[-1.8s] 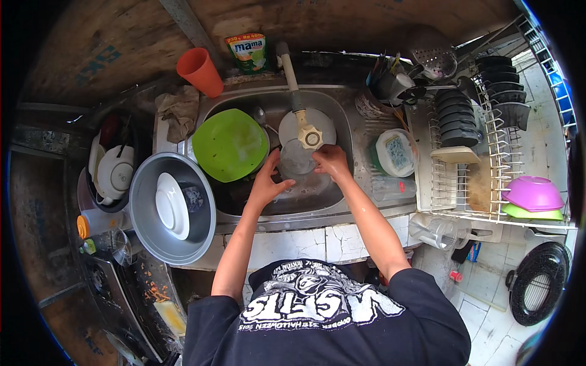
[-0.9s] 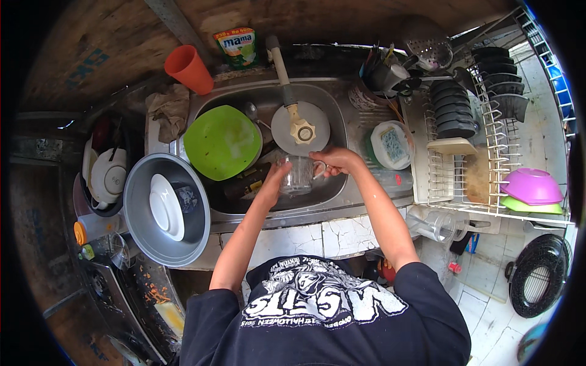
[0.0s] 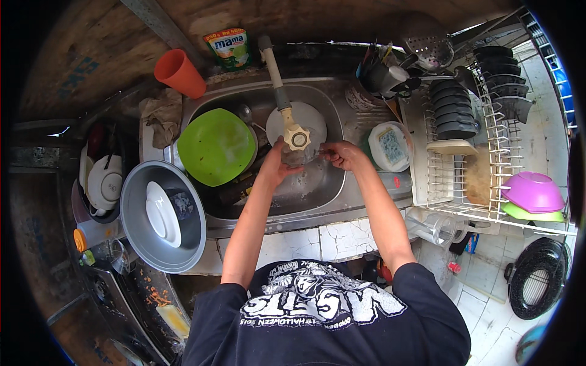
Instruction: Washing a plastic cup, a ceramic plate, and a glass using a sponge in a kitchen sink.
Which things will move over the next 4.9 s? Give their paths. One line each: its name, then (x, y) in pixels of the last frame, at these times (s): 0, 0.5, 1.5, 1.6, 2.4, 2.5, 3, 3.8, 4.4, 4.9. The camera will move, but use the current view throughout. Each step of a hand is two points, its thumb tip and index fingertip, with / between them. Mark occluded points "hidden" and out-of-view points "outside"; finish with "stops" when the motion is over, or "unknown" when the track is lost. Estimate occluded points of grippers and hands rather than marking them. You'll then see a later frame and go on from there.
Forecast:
clear glass mug with handle: (299, 156) (283, 161) (284, 155) (277, 154) (286, 145) (289, 144) (305, 156) (284, 163) (295, 159) (295, 158)
left hand: (284, 138)/(291, 140) (273, 150)/(271, 153) (288, 176)/(269, 138) (281, 176)/(261, 139) (297, 155)/(273, 127) (300, 156)/(274, 126) (313, 173)/(292, 140) (282, 154)/(269, 144) (305, 161)/(279, 139) (303, 172)/(283, 136)
right hand: (321, 145)/(321, 152) (298, 154)/(301, 164) (305, 159)/(303, 159) (299, 157)/(295, 156) (312, 131)/(306, 128) (314, 131)/(310, 129) (325, 147)/(329, 151) (302, 144)/(299, 152) (317, 146)/(311, 153) (315, 145)/(312, 152)

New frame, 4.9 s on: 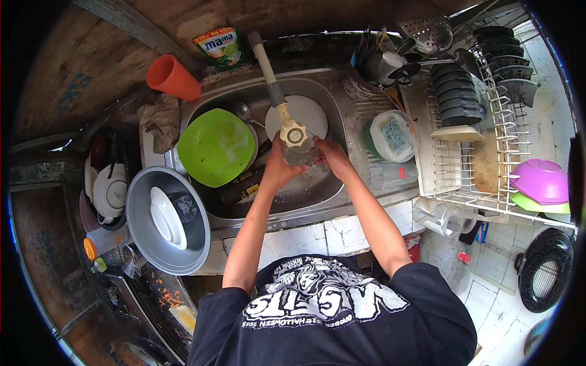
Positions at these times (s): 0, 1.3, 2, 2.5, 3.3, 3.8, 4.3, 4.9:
clear glass mug with handle: (299, 153) (300, 162) (274, 150) (287, 158) (309, 145) (303, 146) (304, 147) (291, 148)
left hand: (307, 167)/(285, 132) (305, 173)/(287, 140) (258, 135)/(267, 138) (284, 149)/(265, 142) (295, 143)/(284, 118) (284, 145)/(296, 120) (303, 139)/(284, 130) (284, 167)/(265, 144)
right hand: (317, 139)/(316, 146) (313, 141)/(322, 154) (293, 123)/(286, 122) (306, 144)/(302, 139) (328, 133)/(325, 130) (325, 134)/(323, 131) (323, 137)/(322, 133) (315, 136)/(312, 133)

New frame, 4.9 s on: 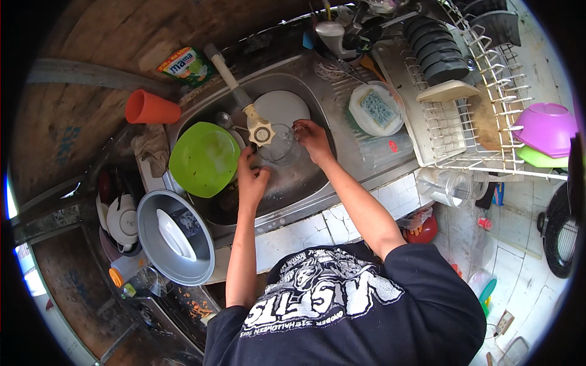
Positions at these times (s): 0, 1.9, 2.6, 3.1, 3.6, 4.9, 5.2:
clear glass mug with handle: (277, 145) (256, 158) (282, 186) (293, 181) (282, 178) (168, 245) (170, 246)
left hand: (271, 165)/(249, 147) (251, 159)/(238, 157) (295, 211)/(257, 169) (286, 193)/(269, 172) (271, 209)/(243, 178) (155, 257)/(183, 250) (158, 261)/(184, 254)
right hand: (299, 128)/(295, 125) (278, 143)/(272, 140) (308, 167)/(301, 158) (315, 161)/(313, 164) (316, 149)/(312, 156) (306, 163)/(302, 163) (311, 165)/(307, 165)

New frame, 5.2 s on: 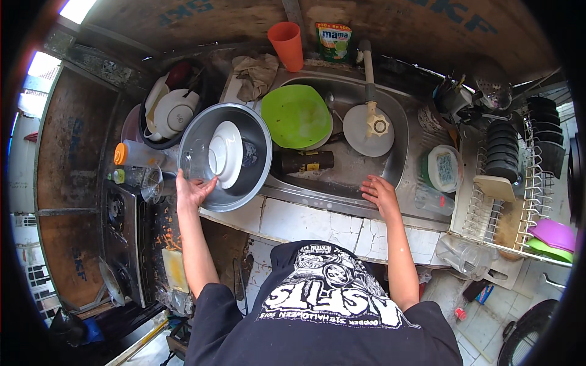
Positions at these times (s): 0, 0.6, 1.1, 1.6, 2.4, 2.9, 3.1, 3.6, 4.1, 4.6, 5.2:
clear glass mug with handle: (199, 163) (204, 148) stops
clear plastic cup with red sticker: (429, 199) (429, 199) (417, 194) (369, 140) (361, 141) (359, 149) (361, 156) (369, 145) (346, 159) (334, 163) (337, 173)
left hand: (180, 166)/(205, 179) (288, 176)/(290, 169) (338, 206)/(341, 196) (336, 198)/(339, 188) (342, 191)/(342, 180) (365, 164)/(354, 142) (361, 143)/(365, 149) (370, 133)/(374, 135) (349, 168)/(346, 149) (332, 181)/(324, 149) (334, 191)/(328, 159)
right hand: (375, 178)/(369, 177) (437, 211)/(442, 191) (409, 205)/(432, 184) (361, 151)/(380, 131) (357, 149)/(376, 128) (364, 153)/(379, 144) (394, 157)/(397, 153) (439, 170)/(449, 163) (438, 170)/(447, 155) (457, 157)/(454, 155) (460, 153)/(453, 157)

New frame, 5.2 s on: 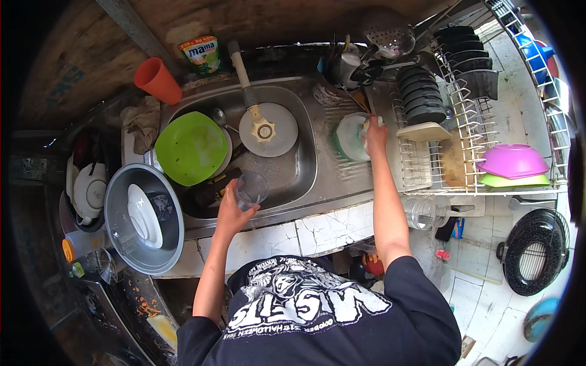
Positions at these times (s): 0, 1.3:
clear plastic cup with red sticker: (250, 189) (277, 203)
left hand: (256, 208)/(236, 180) (266, 200)/(268, 183)
right hand: (373, 115)/(368, 121) (263, 198)/(257, 195)

